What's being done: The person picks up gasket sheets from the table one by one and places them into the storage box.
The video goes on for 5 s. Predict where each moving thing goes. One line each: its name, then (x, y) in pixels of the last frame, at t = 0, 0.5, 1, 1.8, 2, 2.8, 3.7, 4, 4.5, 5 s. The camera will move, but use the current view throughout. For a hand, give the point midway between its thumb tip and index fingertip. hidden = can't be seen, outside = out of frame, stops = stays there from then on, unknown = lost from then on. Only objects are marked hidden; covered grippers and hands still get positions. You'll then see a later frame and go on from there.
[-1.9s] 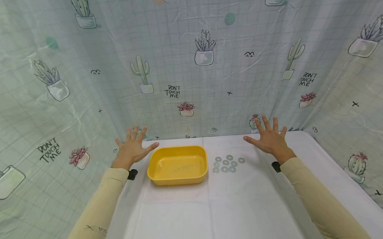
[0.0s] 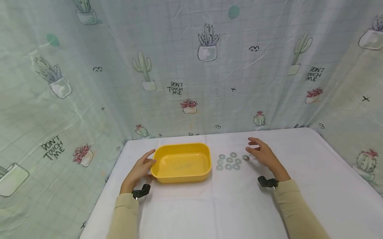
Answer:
round metal washer: (246, 157) (246, 157) (246, 157) (245, 157) (246, 157) (245, 157) (242, 148) (240, 144) (233, 144) (222, 148)
right hand: (246, 143) (244, 150) (245, 157) (245, 158) (245, 158) (245, 157) (242, 147) (240, 144) (232, 143) (222, 146)

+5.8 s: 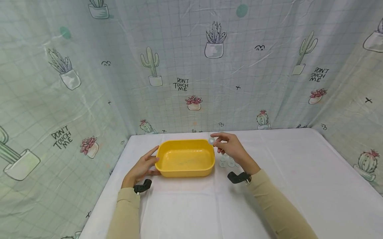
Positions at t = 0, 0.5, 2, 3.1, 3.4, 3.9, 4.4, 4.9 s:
round metal washer: (212, 141) (201, 135) (175, 142) (170, 149) (170, 152) (172, 155) stops
right hand: (210, 140) (199, 135) (174, 141) (168, 149) (168, 152) (170, 155) (171, 155) (173, 147)

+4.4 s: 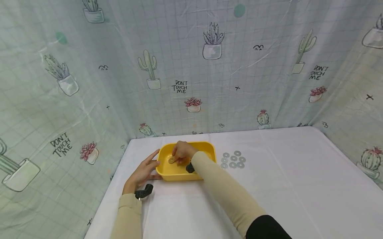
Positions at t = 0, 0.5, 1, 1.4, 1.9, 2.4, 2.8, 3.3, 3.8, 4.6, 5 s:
round metal washer: (242, 159) (242, 159) (242, 159) (242, 159) (242, 159) (242, 159) (242, 158) (242, 158) (242, 158) (244, 157) (245, 152)
right hand: (171, 158) (173, 150) (202, 135) (230, 139) (241, 151) (242, 158) (240, 159) (240, 160) (241, 159) (242, 157) (244, 152)

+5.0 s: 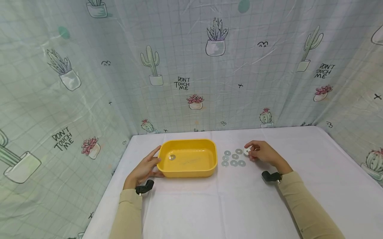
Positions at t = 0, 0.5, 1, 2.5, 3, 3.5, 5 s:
round metal washer: (247, 151) (247, 146) (246, 142) (230, 142) (225, 142) (212, 137) (185, 139)
right hand: (246, 151) (246, 146) (244, 143) (229, 141) (224, 141) (211, 135) (182, 138)

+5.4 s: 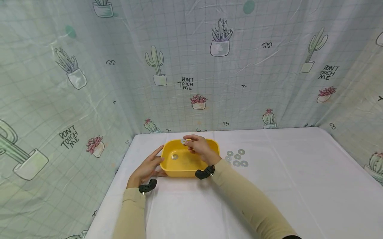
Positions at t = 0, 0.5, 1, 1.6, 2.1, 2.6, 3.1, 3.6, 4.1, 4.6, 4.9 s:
round metal washer: (184, 142) (181, 146) (181, 150) (183, 155) stops
right hand: (182, 141) (180, 145) (180, 150) (181, 155) (182, 155) (183, 154) (186, 145) (225, 139) (242, 143) (240, 150) (239, 152)

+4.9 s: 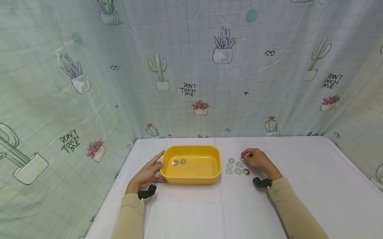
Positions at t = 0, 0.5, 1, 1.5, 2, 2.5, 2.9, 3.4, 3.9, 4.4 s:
round metal washer: (243, 159) (243, 159) (244, 159) (246, 159) (246, 158) (246, 153) (244, 150) (242, 148) (235, 147) (220, 151)
right hand: (241, 159) (242, 161) (243, 160) (243, 159) (245, 157) (245, 151) (244, 149) (243, 147) (234, 146) (220, 150)

